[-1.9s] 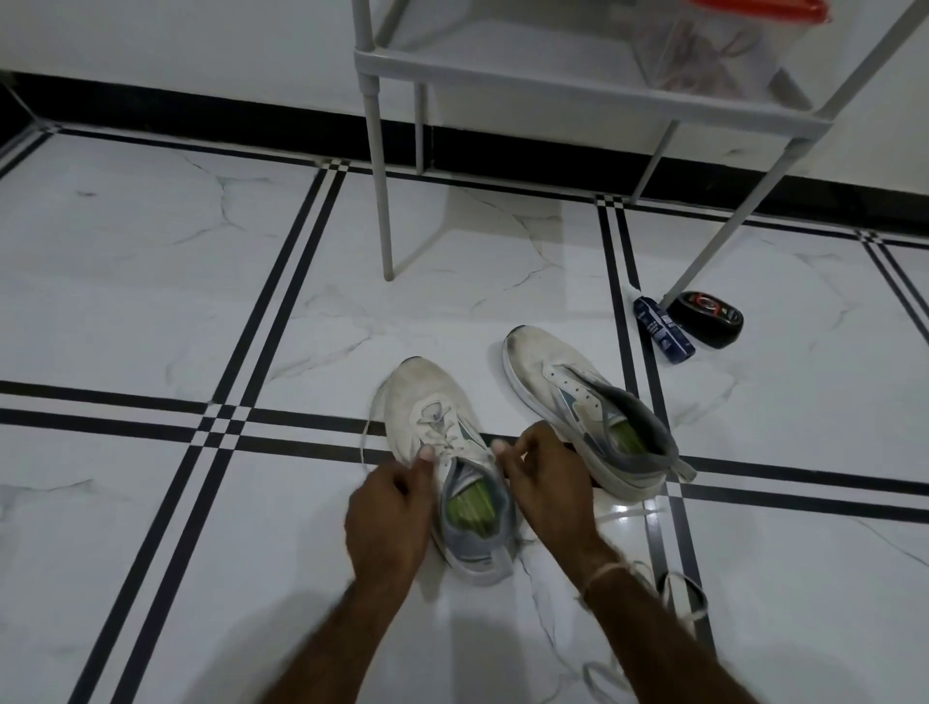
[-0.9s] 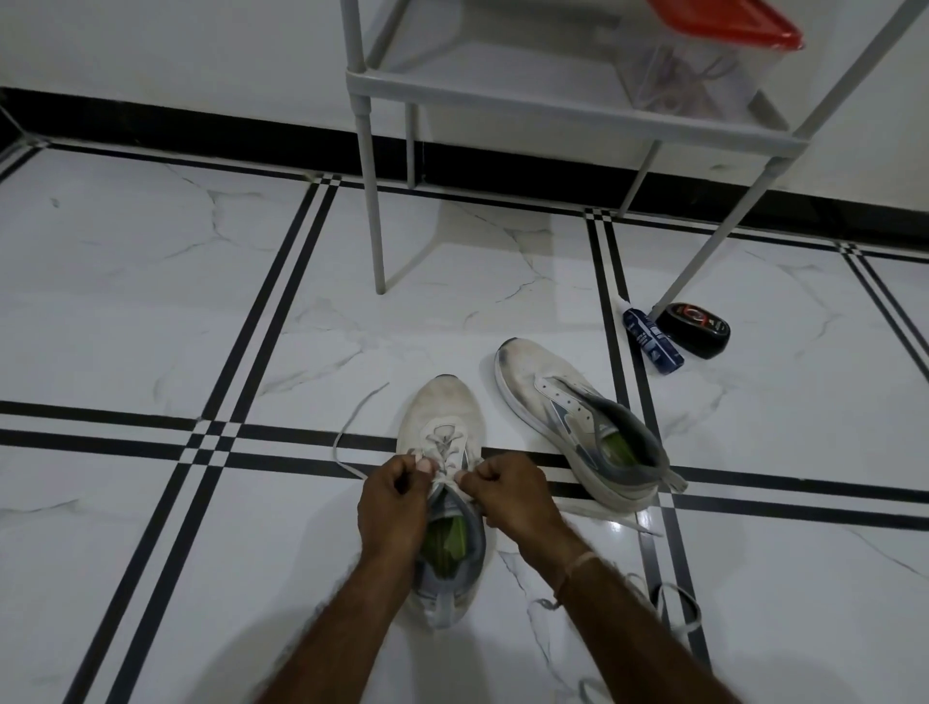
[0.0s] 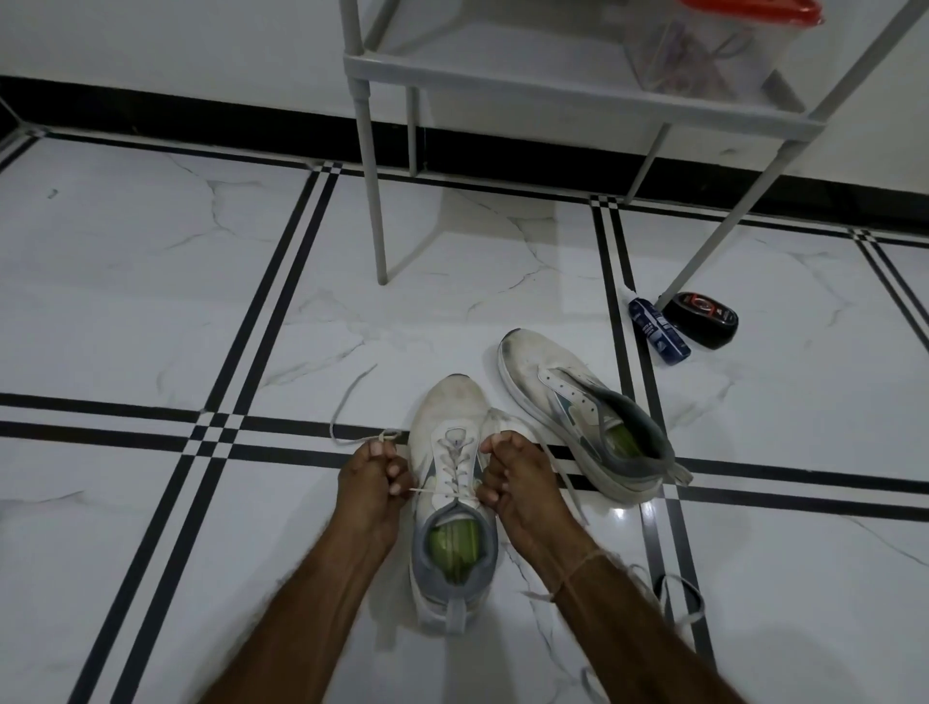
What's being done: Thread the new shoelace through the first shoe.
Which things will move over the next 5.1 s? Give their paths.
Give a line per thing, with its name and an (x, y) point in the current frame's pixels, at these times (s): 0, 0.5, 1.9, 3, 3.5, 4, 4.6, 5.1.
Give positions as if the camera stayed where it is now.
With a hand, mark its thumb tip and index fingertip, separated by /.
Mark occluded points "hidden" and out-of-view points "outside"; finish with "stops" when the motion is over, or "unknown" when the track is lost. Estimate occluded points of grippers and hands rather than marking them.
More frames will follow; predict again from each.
white shoelace: (453, 472) (455, 470) (509, 260) (459, 395) (455, 444) (452, 456) (457, 462) (465, 452)
left hand: (383, 450)/(389, 451) (405, 426)/(426, 445) outside (445, 303)/(474, 331) (419, 413)/(387, 419) (412, 464)/(414, 483) (433, 436)/(447, 452) (461, 455)/(460, 443)
right hand: (493, 442)/(488, 447) (501, 440)/(483, 452) outside (500, 328)/(491, 332) (489, 441)/(508, 431) (486, 484)/(496, 491) (488, 439)/(473, 461) (483, 451)/(477, 437)

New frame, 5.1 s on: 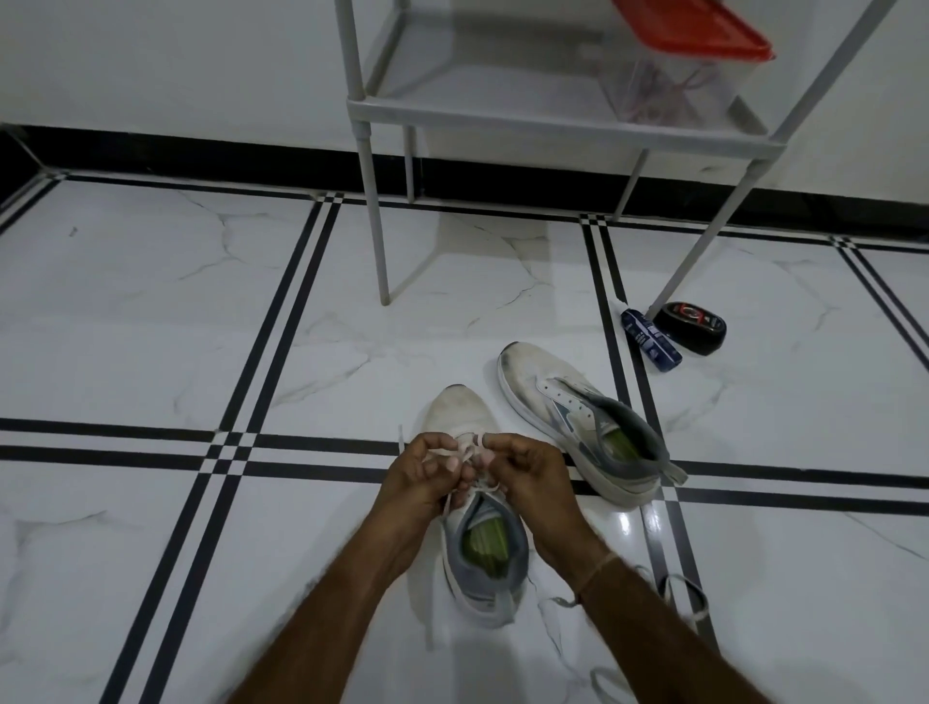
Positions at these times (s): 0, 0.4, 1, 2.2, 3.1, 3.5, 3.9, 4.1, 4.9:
white sneaker with green insole: (473, 504) (473, 504) (473, 504) (473, 504) (456, 498) (412, 463) (392, 446) (378, 416) (385, 437)
white shoelace: (467, 459) (466, 462) (462, 465) (453, 478) (457, 470) (412, 435) (391, 421) (365, 402) (375, 414)
left hand: (463, 461)/(462, 450) (476, 456)/(470, 463) (461, 455)/(456, 469) (417, 444)/(417, 485) (449, 477)/(433, 459) (400, 444)/(379, 438) (384, 430)/(356, 420) (428, 424)/(388, 399) (559, 450)/(535, 419)
right hand: (484, 457)/(478, 444) (481, 456)/(481, 469) (471, 484)/(472, 480) (497, 457)/(483, 488) (460, 510)/(481, 476) (412, 478)/(438, 434) (401, 470)/(419, 435) (441, 461)/(450, 421) (579, 488)/(600, 462)

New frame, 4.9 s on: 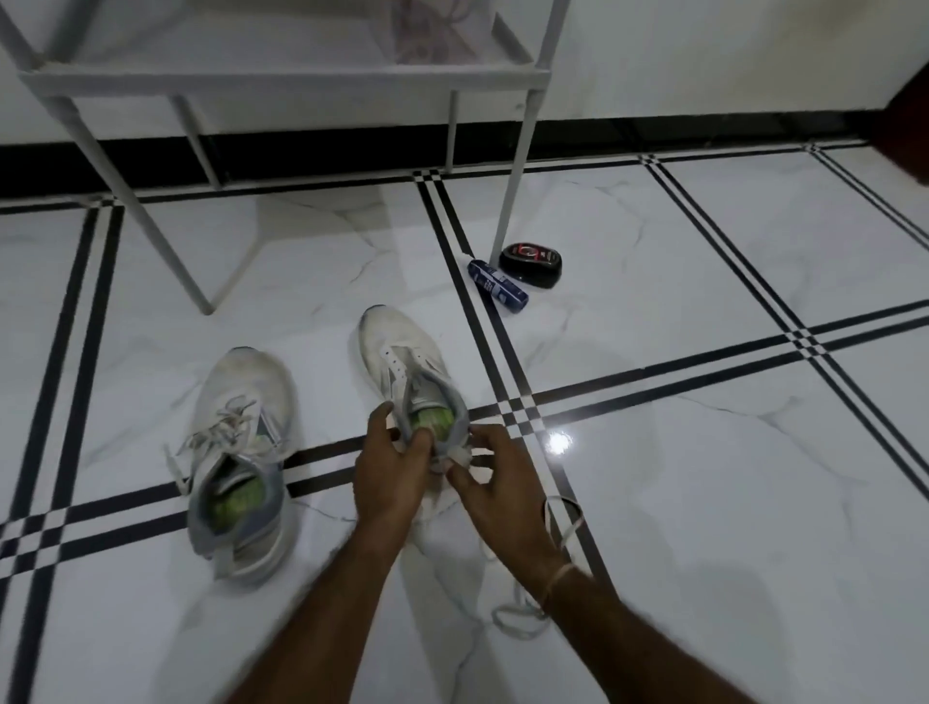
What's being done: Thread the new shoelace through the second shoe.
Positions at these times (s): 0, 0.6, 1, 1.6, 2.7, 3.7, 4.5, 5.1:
white sneaker with green insole: (414, 395) (423, 417) (424, 437) (424, 437) (424, 437) (427, 483) (430, 517) (435, 518)
white shoelace: (534, 581) (547, 594) (582, 404) (539, 362) (486, 383) (505, 372) (506, 409) (507, 407)
left hand: (423, 428)/(396, 403) (470, 468)/(470, 438) (475, 386)/(491, 415) (419, 374)/(425, 402) (429, 375)/(445, 384) (424, 443)/(404, 439) (411, 463)/(418, 468) (402, 464)/(412, 463)
right hand: (446, 462)/(464, 431) (530, 503)/(536, 514) (610, 384)/(601, 411) (606, 330)/(603, 348) (486, 368)/(490, 380) (441, 432)/(438, 437) (422, 458)/(426, 461) (429, 469)/(425, 459)

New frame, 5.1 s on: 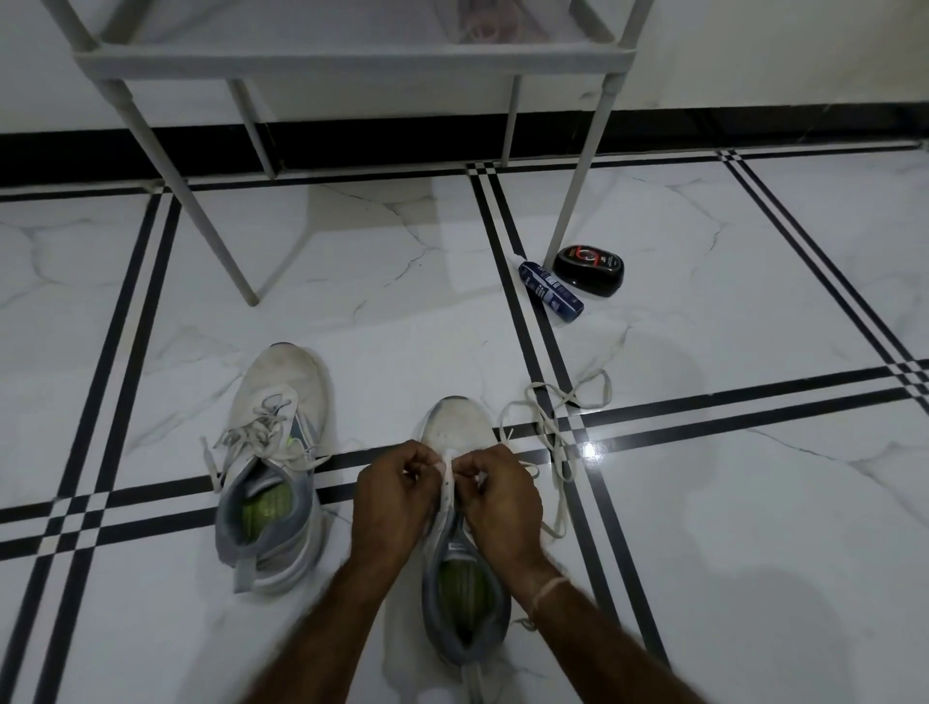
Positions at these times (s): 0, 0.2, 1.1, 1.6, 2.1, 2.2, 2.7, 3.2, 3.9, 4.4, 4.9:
white sneaker with green insole: (463, 533) (453, 528) (467, 537) (456, 532) (454, 531) (453, 537) (453, 533) (446, 534) (448, 537) (450, 527) (441, 528)
white shoelace: (549, 424) (544, 419) (559, 428) (488, 463) (472, 462) (466, 468) (469, 464) (455, 462) (458, 464) (453, 453) (448, 452)
left hand: (431, 472)/(441, 473) (366, 422)/(380, 421) (435, 452)/(428, 452) (449, 455)/(436, 452) (449, 452)/(435, 455) (436, 450)/(424, 461) (430, 445)/(422, 471) (441, 460)/(432, 456) (438, 441)/(433, 450) (429, 446)/(421, 473) (402, 446)/(409, 461)
right hand: (460, 478)/(456, 467) (452, 474)/(452, 461) (474, 477)/(465, 471) (485, 471)/(472, 467) (481, 459)/(481, 468) (472, 464)/(483, 473) (477, 466)/(476, 470) (475, 465)/(473, 470) (480, 463)/(475, 471) (498, 437)/(494, 450) (487, 455)/(491, 463)

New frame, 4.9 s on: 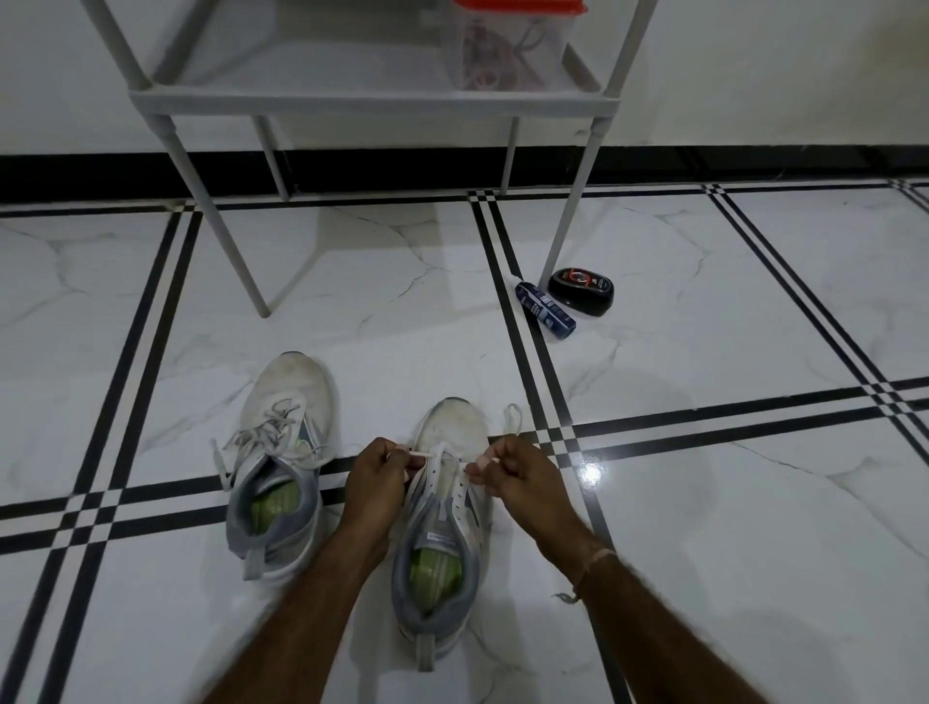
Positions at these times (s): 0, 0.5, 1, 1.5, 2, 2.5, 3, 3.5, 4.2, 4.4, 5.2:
white shoelace: (446, 457) (446, 461) (482, 458) (473, 406) (495, 424) (468, 434) (458, 448) (441, 463) (458, 473) (455, 474) (474, 469)
left hand: (402, 451)/(409, 465) (398, 452)/(411, 463) (477, 450)/(473, 470) (396, 397)/(412, 417) (476, 405)/(468, 383) (485, 438)/(487, 428) (449, 441)/(449, 447) (454, 461)/(450, 468) (458, 469)/(453, 476) (455, 470)/(452, 476) (449, 484)/(452, 484)
right hand: (482, 460)/(485, 468) (480, 463)/(487, 473) (496, 450)/(492, 454) (555, 394)/(547, 411) (508, 416)/(501, 416) (487, 434)/(479, 433) (470, 453)/(482, 445) (447, 478)/(468, 463) (477, 487)/(470, 476) (473, 483)/(463, 477) (542, 430)/(536, 438)

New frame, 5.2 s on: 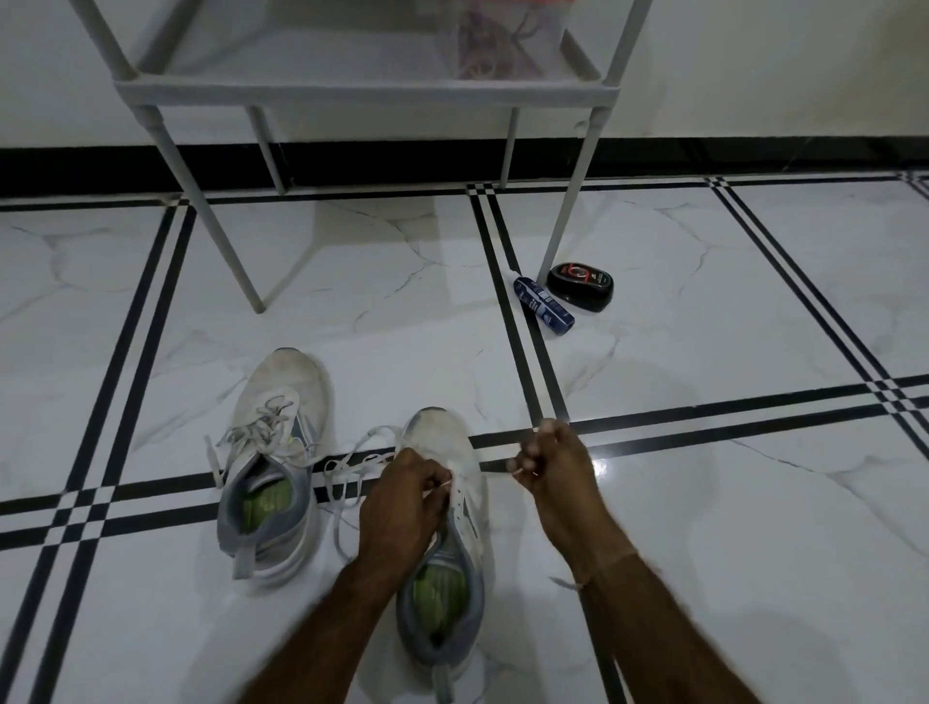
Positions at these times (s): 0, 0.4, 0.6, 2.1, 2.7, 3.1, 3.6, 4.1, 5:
white sneaker with green insole: (443, 541) (445, 549) (445, 553) (431, 558) (437, 554) (439, 554) (440, 554) (442, 551) (451, 546)
white shoelace: (472, 467) (447, 471) (444, 473) (440, 485) (452, 475) (450, 474) (446, 477) (442, 474) (447, 458)
left hand: (446, 483)/(450, 483) (453, 501)/(417, 452) (459, 511)/(412, 453) (445, 499)/(411, 485) (443, 504)/(416, 484) (426, 476)/(417, 483) (420, 473)/(412, 490) (429, 466)/(418, 501) (424, 447)/(433, 460)
right hand: (541, 428)/(534, 436) (465, 481)/(470, 477) (489, 462)/(481, 477) (490, 462)/(496, 442) (503, 472)/(503, 472) (471, 477)/(481, 481) (475, 475)/(480, 474) (450, 463)/(475, 498) (461, 455)/(464, 473)

